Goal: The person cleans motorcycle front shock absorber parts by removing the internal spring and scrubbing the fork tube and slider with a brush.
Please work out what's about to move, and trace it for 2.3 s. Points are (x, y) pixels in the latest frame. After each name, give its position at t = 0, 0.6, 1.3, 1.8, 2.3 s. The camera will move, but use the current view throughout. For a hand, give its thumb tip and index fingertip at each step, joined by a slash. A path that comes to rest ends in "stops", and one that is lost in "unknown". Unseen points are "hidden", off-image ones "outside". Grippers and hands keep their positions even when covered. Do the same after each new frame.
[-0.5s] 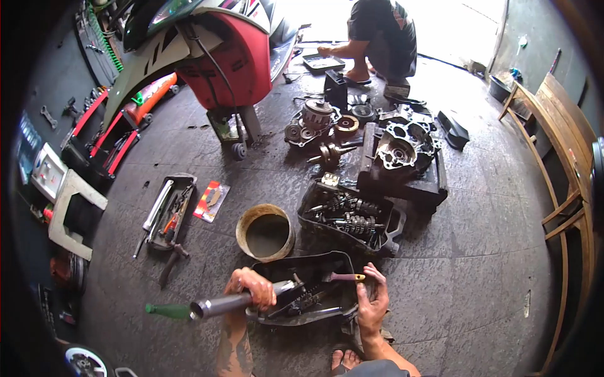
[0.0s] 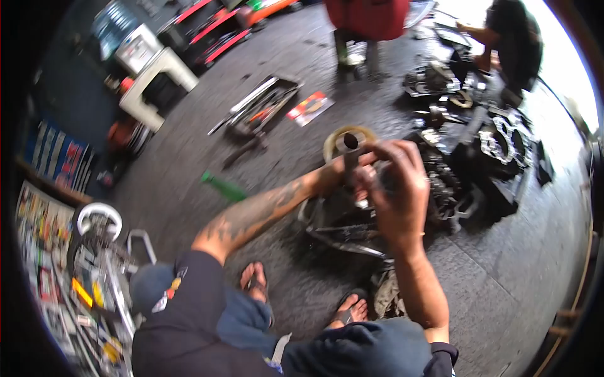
silver motorcycle fork leg: (356, 174) (335, 194) (361, 209) (379, 242) (359, 205)
left hand: (369, 168)/(367, 176) (290, 184)/(292, 167) (351, 198)/(362, 214) (353, 202)/(365, 210) (329, 151)/(340, 162)
right hand: (365, 172)/(374, 144) (344, 165)/(353, 144) (350, 193)/(357, 194) (449, 320)/(443, 297) (421, 281)/(397, 262)

